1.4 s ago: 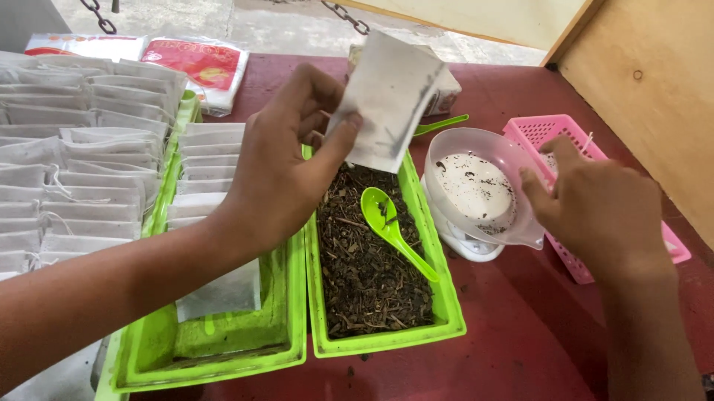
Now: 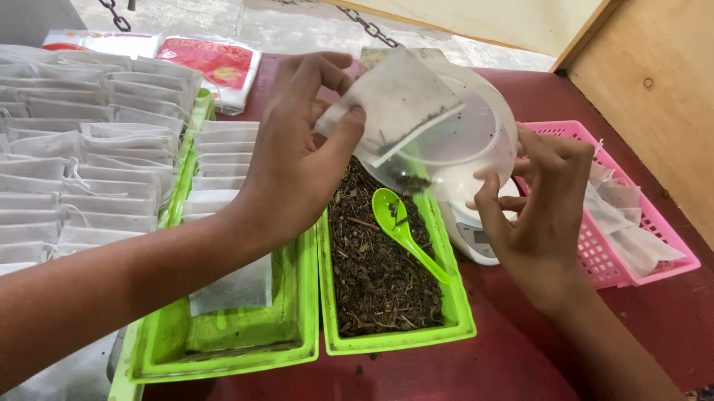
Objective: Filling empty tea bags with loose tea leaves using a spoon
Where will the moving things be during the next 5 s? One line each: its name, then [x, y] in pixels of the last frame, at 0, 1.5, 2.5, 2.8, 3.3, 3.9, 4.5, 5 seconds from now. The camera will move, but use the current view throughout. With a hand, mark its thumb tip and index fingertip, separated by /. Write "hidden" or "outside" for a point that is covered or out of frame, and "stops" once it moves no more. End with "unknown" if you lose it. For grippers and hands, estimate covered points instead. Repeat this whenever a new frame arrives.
white drawstring tea bag: [396, 106] [412, 165] [396, 179] [398, 205] [404, 205] [409, 177] [407, 162] [431, 185]
clear plastic bowl: [446, 131] [490, 180] stops
left hand: [360, 107]/[352, 99] [376, 158]/[367, 150] [414, 198]/[410, 172] [409, 187]/[422, 180] [408, 175]/[407, 178] [394, 151]/[409, 135] [394, 252]/[477, 170] [403, 201]/[403, 193]
right hand: [493, 175]/[518, 132] [546, 189]/[527, 175] [448, 220]/[431, 192] [442, 215]/[428, 205] [447, 217]/[464, 201] [452, 205]/[465, 196] [457, 208]/[458, 210] [453, 205]/[460, 176]

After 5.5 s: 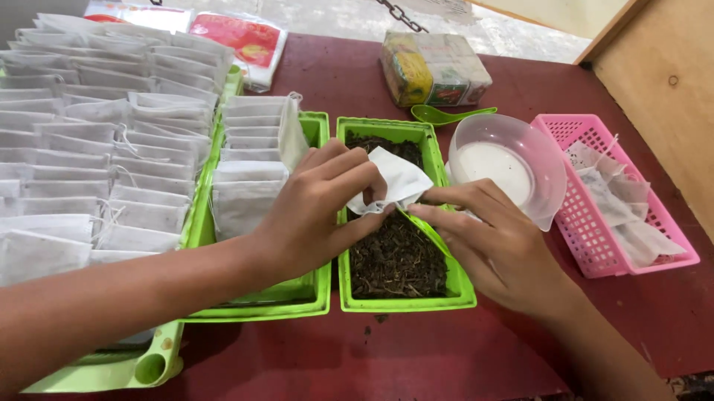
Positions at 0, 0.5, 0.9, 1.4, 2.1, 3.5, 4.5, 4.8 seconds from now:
white drawstring tea bag: [393, 182] [410, 200] [400, 205] [420, 208] [424, 200] [409, 197] [401, 195] [388, 166]
left hand: [393, 207]/[374, 204] [406, 246]/[427, 190] [398, 255]/[431, 171] [412, 250]/[458, 160] [396, 213]/[447, 153] [396, 222]/[433, 151] [415, 224]/[431, 158] [400, 182]/[411, 129]
right hand: [441, 231]/[414, 209] [446, 211]/[443, 210] [430, 219]/[420, 218] [440, 215]/[437, 213] [433, 223]/[443, 208] [440, 217]/[427, 211] [434, 214]/[429, 208] [420, 247]/[420, 209]

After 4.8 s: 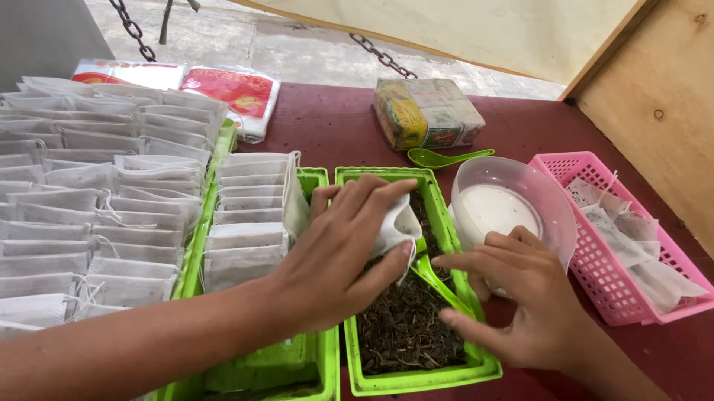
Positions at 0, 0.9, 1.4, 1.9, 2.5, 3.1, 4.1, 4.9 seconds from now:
white drawstring tea bag: [396, 228] [365, 213] stops
green plastic spoon: [433, 278] [420, 221] [410, 227] [412, 230] [422, 255] [414, 268] [416, 227] [410, 260]
white drawstring tea bag: [295, 198] [279, 201] stops
left hand: [411, 246]/[418, 187] [385, 230]/[386, 181] [375, 240]/[380, 181] [377, 232]/[383, 172] [378, 235]/[388, 175] stops
right hand: [436, 312]/[432, 270] [472, 246]/[469, 243] [459, 263]/[446, 248] [474, 248]/[458, 236] [478, 246]/[458, 231] [464, 258]/[449, 250] [465, 262]/[450, 241] [457, 256]/[448, 249]

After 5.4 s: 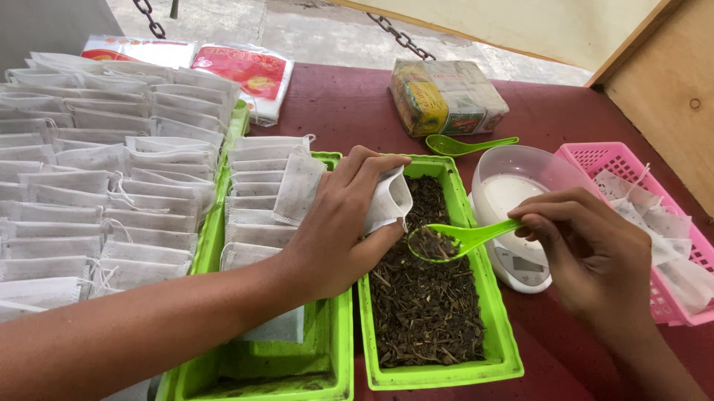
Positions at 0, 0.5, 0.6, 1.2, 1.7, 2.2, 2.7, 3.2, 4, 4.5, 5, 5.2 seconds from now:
green plastic spoon: [460, 238] [437, 255] [438, 256] [442, 225] [437, 215] [438, 222] [438, 233] [437, 249] [449, 236] [464, 218] [437, 233] [433, 244]
right hand: [524, 217]/[515, 217] [488, 261]/[476, 251] [481, 261]/[478, 249] [492, 254]/[478, 240] [480, 265]/[468, 246] [493, 243]/[487, 238] [489, 243]/[488, 235] [482, 253]/[478, 230] [511, 223]/[504, 215] [527, 213]/[522, 201] [484, 247]/[480, 232] [484, 245]/[469, 235]

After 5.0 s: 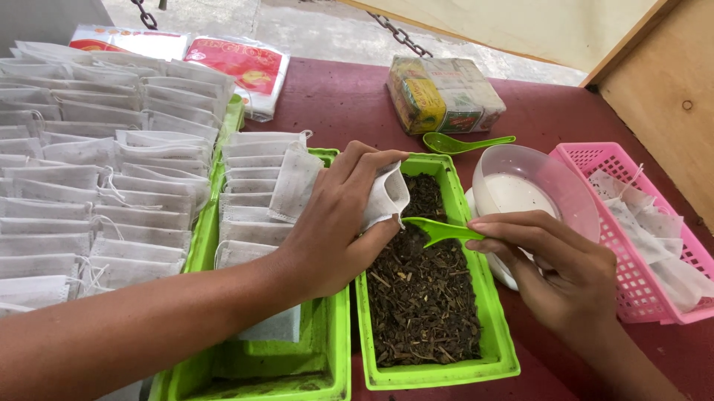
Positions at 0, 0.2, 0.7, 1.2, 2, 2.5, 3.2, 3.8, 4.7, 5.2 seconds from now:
white drawstring tea bag: [385, 195] [385, 195] [385, 195] [394, 214] [399, 231] [409, 243] [397, 200] [455, 261] [467, 220] [465, 207]
green plastic spoon: [440, 231] [434, 242] [442, 238] [486, 205] [458, 227] [448, 239] [482, 186] [408, 233] stops
left hand: [393, 224]/[407, 162] [392, 222]/[406, 160] [391, 222]/[406, 161] [402, 242]/[420, 174] [413, 264]/[435, 201] [420, 268]/[454, 205] [395, 191]/[450, 166] [452, 273]/[507, 196] [450, 270]/[450, 207] [446, 257]/[449, 214]
right hand: [483, 245]/[479, 230] [484, 243]/[469, 233] [501, 227]/[484, 214] [572, 188]/[556, 174] [512, 235]/[515, 214] [486, 275]/[494, 263] [527, 222]/[543, 228] [470, 273]/[483, 276] [469, 264]/[482, 247] [483, 257]/[490, 252]

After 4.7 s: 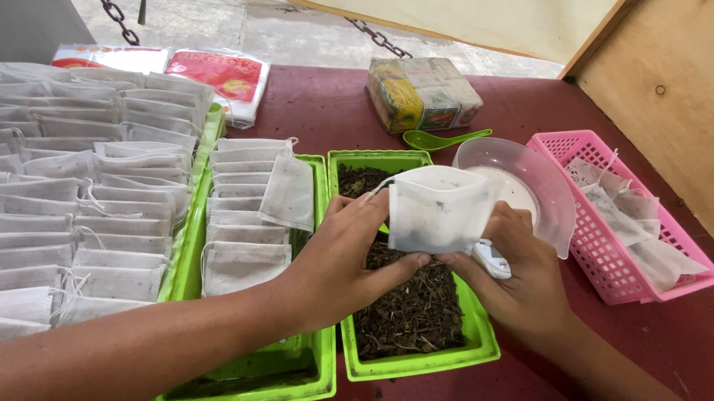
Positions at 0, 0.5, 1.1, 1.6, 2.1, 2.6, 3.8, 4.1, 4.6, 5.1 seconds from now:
white drawstring tea bag: [440, 212] [436, 199] [438, 191] [448, 190] [444, 211] [440, 220] [429, 223] [438, 215] [438, 216] [436, 220]
left hand: [425, 260]/[421, 200] [418, 247]/[420, 206] [410, 239]/[407, 228] [397, 227]/[412, 216] [423, 254]/[401, 239] [423, 257]/[415, 241] [431, 266]/[408, 258] [421, 242]/[383, 251] [419, 241]/[385, 249] [419, 243]/[381, 257]
right hand: [445, 255]/[457, 237] [457, 246]/[464, 242] [454, 243]/[464, 238] [459, 243]/[469, 234] [451, 250]/[448, 216] [446, 253]/[439, 222] [445, 249]/[459, 263] [447, 246]/[476, 270] [445, 252]/[440, 242] [444, 256]/[435, 240]

